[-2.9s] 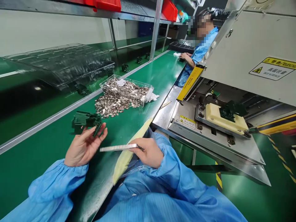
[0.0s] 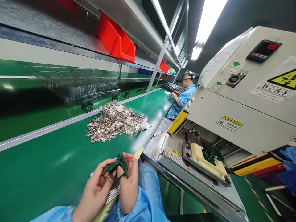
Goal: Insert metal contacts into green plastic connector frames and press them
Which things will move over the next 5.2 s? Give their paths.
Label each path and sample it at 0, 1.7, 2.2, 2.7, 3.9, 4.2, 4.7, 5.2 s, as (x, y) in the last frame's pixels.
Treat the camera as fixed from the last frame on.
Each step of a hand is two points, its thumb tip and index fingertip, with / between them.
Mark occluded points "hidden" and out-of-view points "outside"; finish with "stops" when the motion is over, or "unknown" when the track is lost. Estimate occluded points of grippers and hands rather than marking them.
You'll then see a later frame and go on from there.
green plastic connector frame: (117, 169) (203, 153) stops
green plastic connector frame: (210, 154) (163, 168) (167, 160) (62, 111) (64, 108) stops
green plastic connector frame: hidden hidden hidden hidden outside (26, 178) (48, 173) (97, 181)
small metal contact: hidden hidden hidden hidden (120, 142) (118, 156) (102, 175) (101, 183)
left hand: (115, 175)/(113, 162) (169, 173)/(168, 158) (166, 170)/(170, 158) (72, 115)/(62, 106) (9, 150)/outside (40, 190)/outside (58, 180)/(53, 161) (99, 190)/(98, 171)
right hand: (119, 169)/(126, 156) (252, 199)/(249, 200) unknown

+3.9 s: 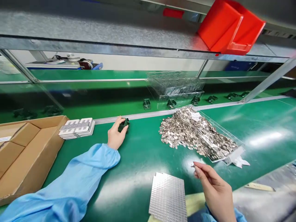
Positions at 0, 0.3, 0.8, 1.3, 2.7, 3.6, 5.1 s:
green plastic connector frame: (123, 125) (128, 148) (136, 153) (165, 197) outside (186, 192) (186, 192)
ribbed sheets of silver strips: (168, 197) (168, 197) (168, 197) (168, 197) (168, 197) (162, 203) (165, 210)
small metal contact: (193, 165) (192, 187) (173, 199) (168, 205) hidden hidden hidden
left hand: (127, 125)/(125, 119) (131, 161)/(123, 134) (139, 163)/(139, 145) (164, 210)/(167, 185) outside/(181, 215) (184, 196)/(187, 181) (182, 195)/(186, 181)
right hand: (196, 170)/(194, 163) (194, 190)/(194, 186) (178, 200)/(177, 204) (169, 204)/(168, 209) outside outside outside

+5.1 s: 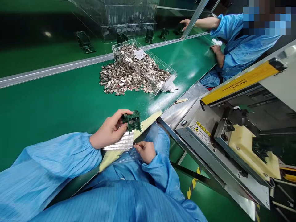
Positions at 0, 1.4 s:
right hand: (134, 144)/(135, 149) (129, 121)/(129, 126)

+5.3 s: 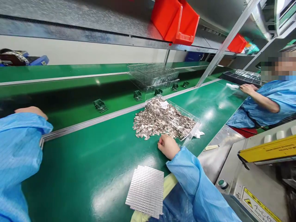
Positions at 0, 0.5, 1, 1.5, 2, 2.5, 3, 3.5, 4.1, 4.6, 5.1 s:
green plastic connector frame: hidden (108, 142) (108, 148) (155, 194) (158, 202) (155, 205) (154, 185) (161, 181) (161, 181) (160, 181) (162, 184)
ribbed sheets of silver strips: (146, 191) (146, 191) (146, 191) (146, 191) (146, 191) (146, 191) (146, 191) (154, 208) (156, 210) (157, 207) (157, 207)
right hand: (161, 143)/(160, 145) (159, 157)/(161, 151) (175, 189)/(173, 184) (162, 207)/(162, 206) (159, 205)/(161, 214) (158, 207)/(164, 208) (175, 207)/(169, 207) (162, 215)/outside (163, 210)/(164, 220) (176, 204)/(176, 207) (163, 186)/(161, 189)

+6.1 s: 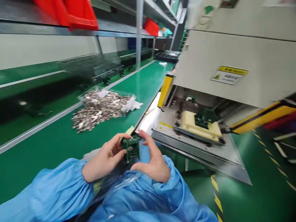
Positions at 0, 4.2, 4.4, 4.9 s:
green plastic connector frame: hidden (2, 171) (3, 191) (33, 174)
small metal contact: hidden hidden (88, 141) (66, 161)
left hand: (129, 150)/(131, 139) (3, 182)/(5, 178) (7, 193)/outside (42, 179)/(33, 165)

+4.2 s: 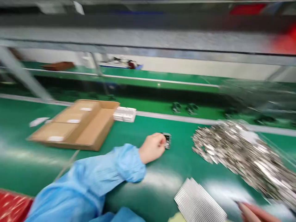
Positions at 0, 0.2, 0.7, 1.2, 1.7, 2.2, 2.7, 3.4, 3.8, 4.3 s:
green plastic connector frame: (166, 141) (161, 153) (171, 160) (199, 201) (199, 207) outside outside outside (226, 219) outside
ribbed sheets of silver strips: (199, 202) (199, 202) (199, 202) (199, 202) (199, 202) (199, 202) outside outside outside outside
small metal contact: hidden (226, 200) (200, 192) hidden hidden hidden hidden hidden hidden hidden
left hand: (162, 146)/(164, 146) (160, 156)/(158, 144) (173, 172)/(172, 152) (200, 216)/(201, 189) (196, 206)/(198, 193) outside/(217, 220) outside/(228, 209) outside/(226, 208) (226, 221)/(225, 204) outside/(231, 214)

